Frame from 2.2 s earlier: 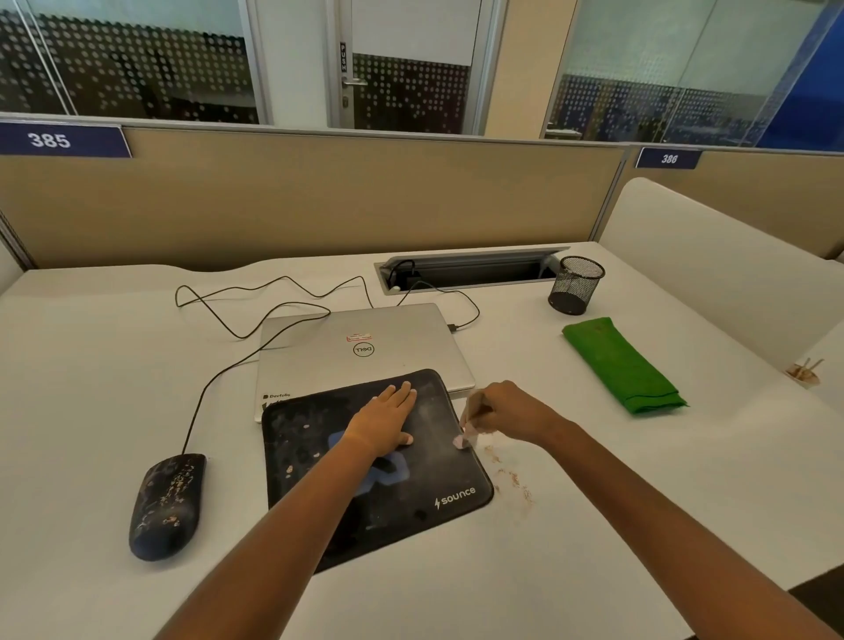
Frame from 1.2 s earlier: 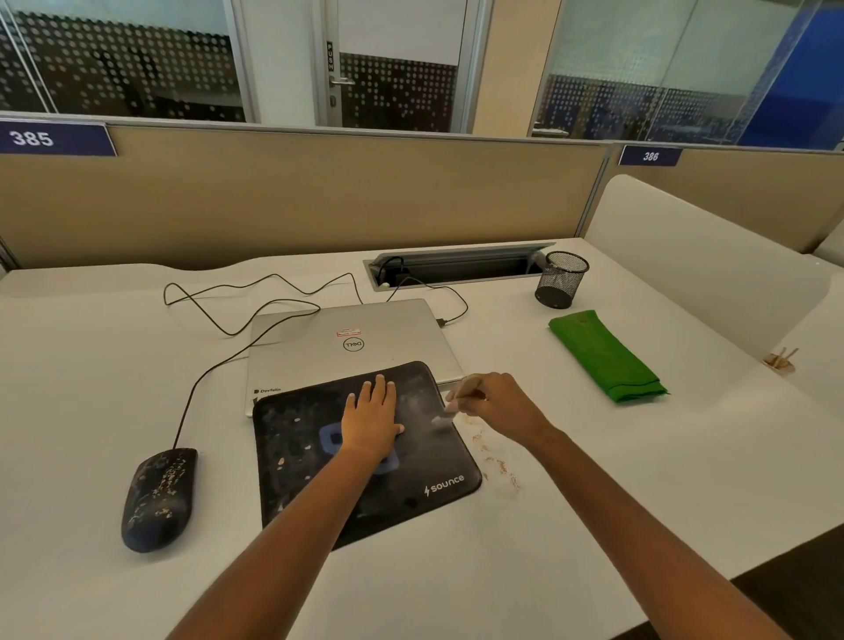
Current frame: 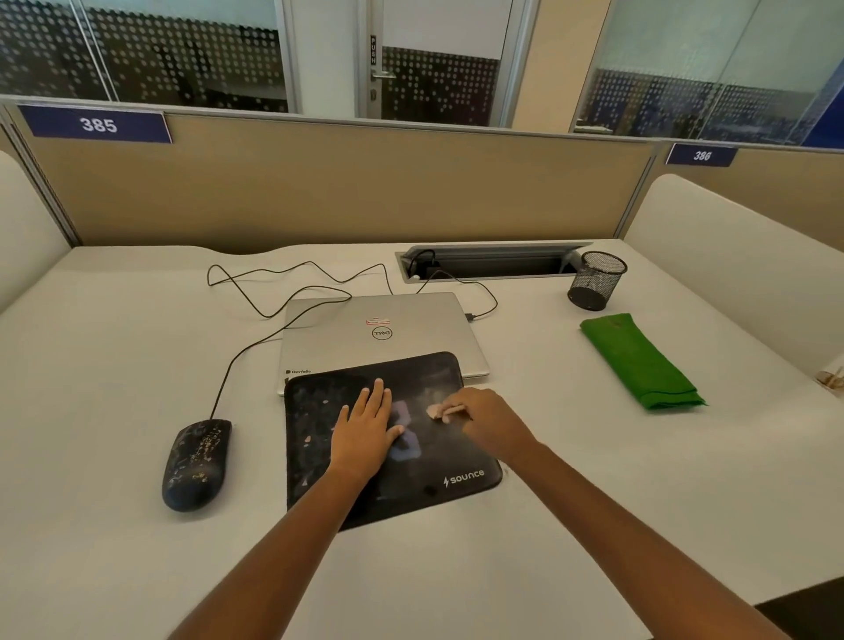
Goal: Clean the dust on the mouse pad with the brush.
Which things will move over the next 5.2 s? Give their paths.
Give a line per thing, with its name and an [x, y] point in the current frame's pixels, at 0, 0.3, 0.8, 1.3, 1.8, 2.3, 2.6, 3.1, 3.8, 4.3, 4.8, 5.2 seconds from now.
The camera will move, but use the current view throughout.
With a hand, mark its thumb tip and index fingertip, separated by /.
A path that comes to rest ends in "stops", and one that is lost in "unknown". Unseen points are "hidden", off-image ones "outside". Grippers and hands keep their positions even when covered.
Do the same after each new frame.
small wooden-handled brush: [451, 409] [452, 399] [461, 389] [431, 418] [428, 388] [474, 376] [432, 393] [442, 401] [442, 407] [464, 363] [474, 383] [484, 378]
left hand: [400, 422]/[386, 383] [400, 424]/[387, 384] [384, 422]/[379, 383] [383, 425]/[379, 384] [383, 424]/[379, 384] [383, 423]/[377, 384] [383, 425]/[379, 385] [382, 425]/[378, 387] [382, 425]/[379, 389] [425, 401]/[429, 364] [436, 390]/[440, 365] [428, 393]/[442, 363]
right hand: [454, 414]/[439, 406] [450, 396]/[452, 397] [460, 387]/[460, 387] [438, 403]/[425, 419] [431, 382]/[430, 387] [471, 370]/[478, 378] [430, 390]/[436, 392] [442, 400]/[445, 403] [440, 402]/[445, 406] [464, 354]/[468, 361] [472, 379]/[476, 386] [489, 368]/[485, 381]

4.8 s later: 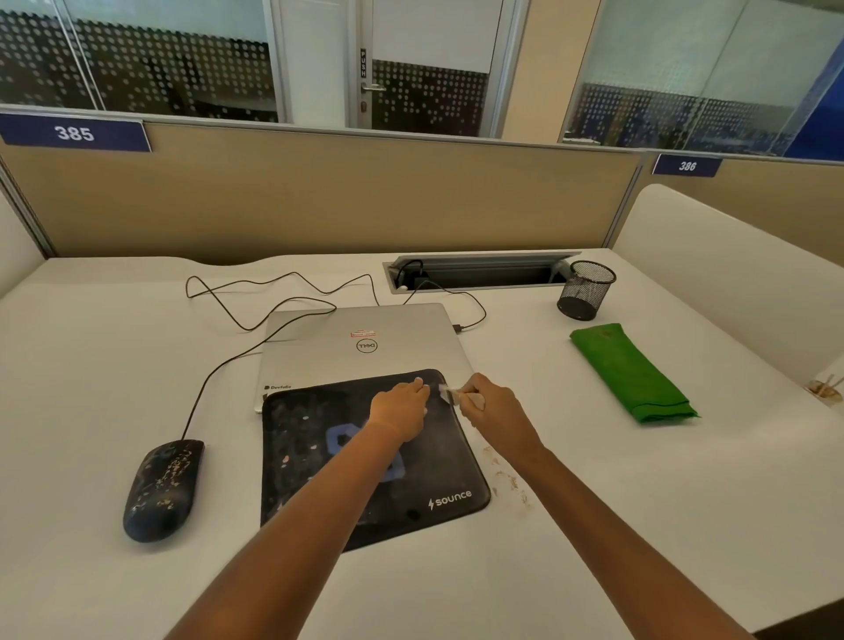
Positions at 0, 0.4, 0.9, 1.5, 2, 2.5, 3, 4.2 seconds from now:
small wooden-handled brush: [460, 397] [470, 392] [484, 440] [492, 459] [501, 475] [508, 470] [449, 408] [479, 457]
left hand: [422, 404]/[427, 378] [414, 408]/[428, 377] [412, 411]/[428, 376] [410, 415]/[428, 376] [410, 415]/[428, 376] [408, 416]/[426, 377] [398, 439]/[399, 398] [391, 440]/[391, 405]
right hand: [458, 393]/[462, 400] [475, 382]/[472, 395] [489, 413]/[491, 426] [494, 429]/[492, 450] [502, 458]/[500, 482] [506, 448]/[512, 474] [448, 398]/[447, 402] [481, 446]/[480, 461]

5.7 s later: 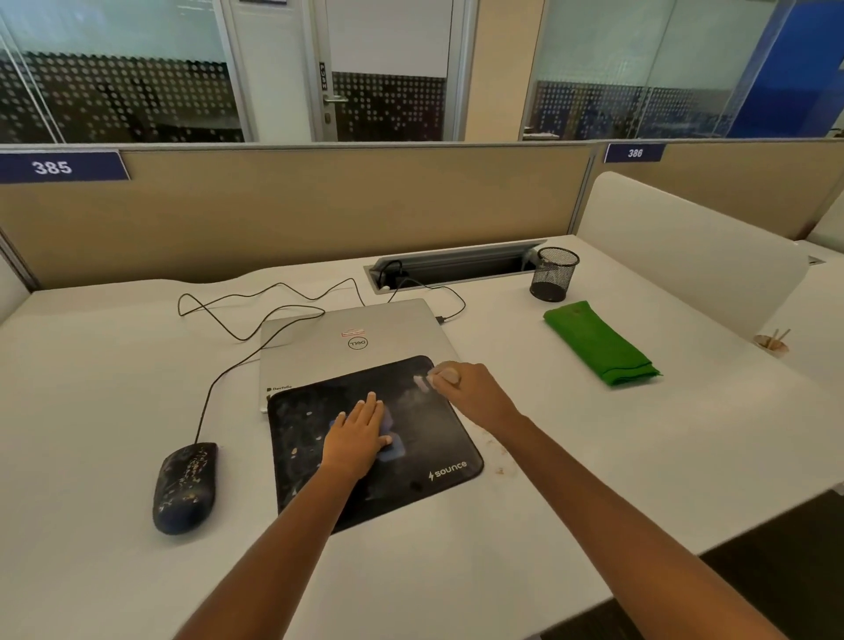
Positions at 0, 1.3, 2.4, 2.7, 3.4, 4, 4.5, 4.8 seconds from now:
small wooden-handled brush: [437, 379] [419, 371] [448, 446] [423, 415] [401, 420] [440, 425] [481, 428] [453, 455]
left hand: [386, 433]/[378, 394] [385, 436]/[365, 396] [390, 476]/[373, 412] [383, 489]/[370, 417] stops
right hand: [434, 373]/[430, 382] [417, 361]/[418, 374] [445, 437]/[442, 454] [422, 402]/[419, 416] [399, 409]/[393, 429] [440, 418]/[431, 429] [485, 416]/[480, 441] [454, 444]/[446, 452]

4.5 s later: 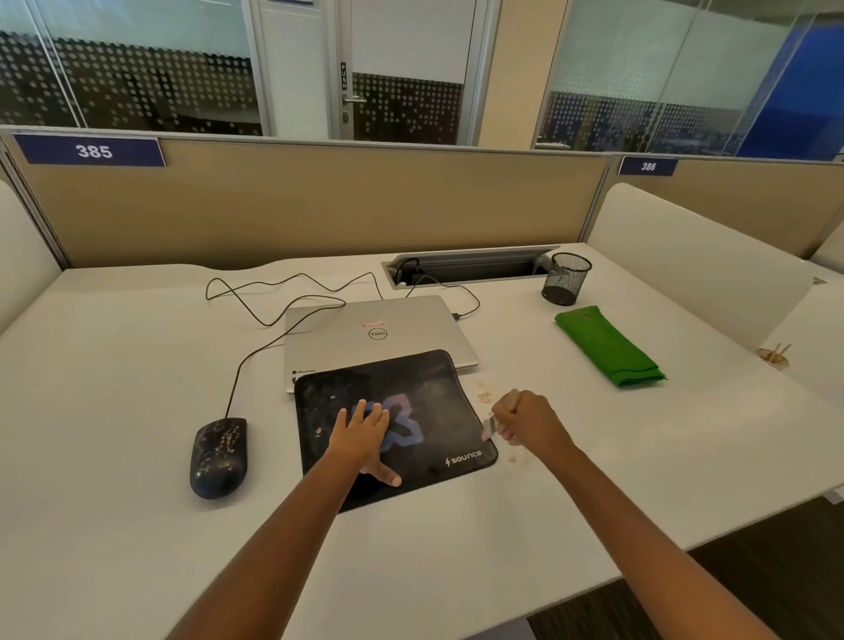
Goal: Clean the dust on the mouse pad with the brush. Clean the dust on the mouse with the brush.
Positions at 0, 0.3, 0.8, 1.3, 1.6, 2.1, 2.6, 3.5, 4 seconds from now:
small wooden-handled brush: [498, 417] [471, 441] [491, 443] [507, 435] [498, 423] [466, 362] [495, 420] [509, 405] [399, 390]
left hand: [398, 474]/[384, 403] [398, 474]/[385, 403] [398, 474]/[385, 404] [397, 472]/[385, 403] [396, 475]/[385, 404] [428, 450]/[410, 396] [427, 452]/[410, 396] [429, 445]/[411, 400] [352, 419]/[343, 384]
right hand: [503, 406]/[498, 429] [473, 430]/[465, 437] [496, 434]/[484, 442] [510, 427]/[498, 437] [501, 420]/[494, 434] [464, 358]/[460, 361] [500, 421]/[498, 436] [512, 400]/[501, 403] [401, 392]/[388, 387]

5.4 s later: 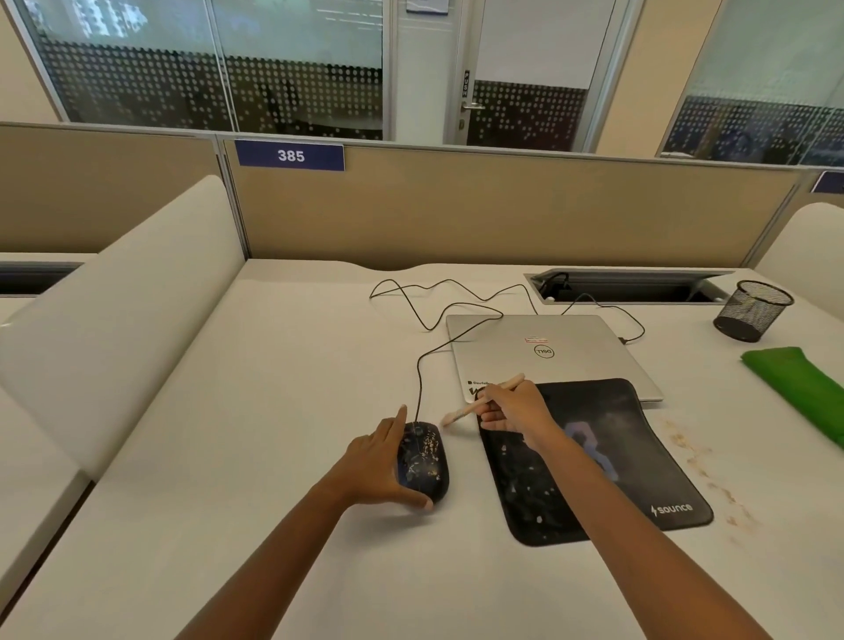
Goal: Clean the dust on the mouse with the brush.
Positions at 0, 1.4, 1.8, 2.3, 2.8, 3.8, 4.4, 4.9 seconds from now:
small wooden-handled brush: [480, 402] [495, 418] [484, 427] [475, 431] [475, 440] [475, 456] [504, 448] [451, 423]
right hand: [482, 391]/[476, 397] [494, 408]/[488, 413] [486, 415]/[479, 419] [478, 419]/[472, 422] [480, 428]/[469, 431] [478, 447]/[468, 450] [505, 442]/[493, 437] [442, 427]/[434, 414]

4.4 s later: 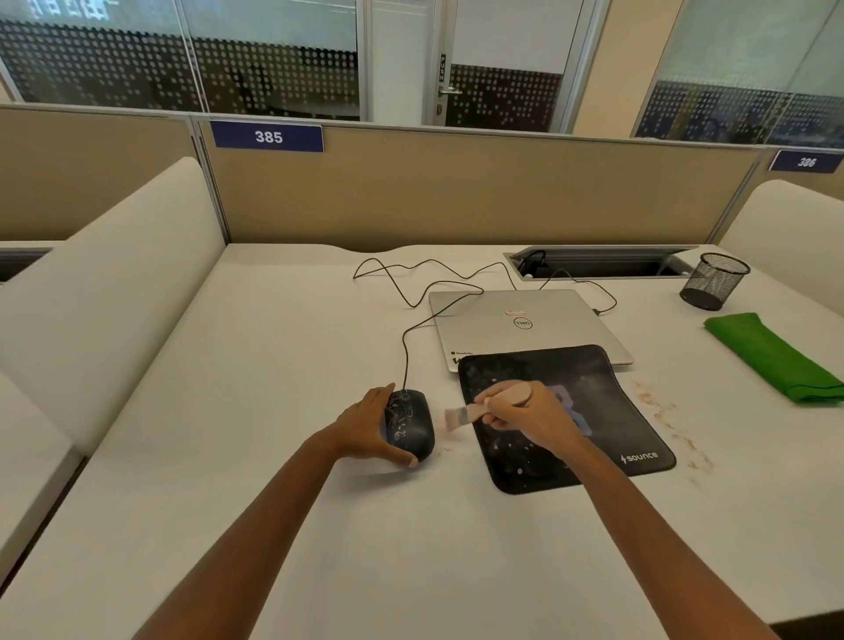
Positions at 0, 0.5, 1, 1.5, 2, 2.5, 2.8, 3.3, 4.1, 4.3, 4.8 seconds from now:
small wooden-handled brush: [485, 406] [435, 388] [466, 455] [470, 419] [436, 394] [446, 422] [438, 433] [447, 381] [450, 442] [436, 433] [453, 384]
right hand: [486, 401]/[475, 398] [427, 390]/[420, 381] [464, 459]/[447, 444] [472, 413]/[463, 413] [430, 396]/[421, 385] [444, 424]/[426, 410] [438, 439]/[419, 423] [441, 381]/[434, 373] [446, 437]/[432, 436] [440, 420]/[426, 431] [453, 380]/[447, 377]

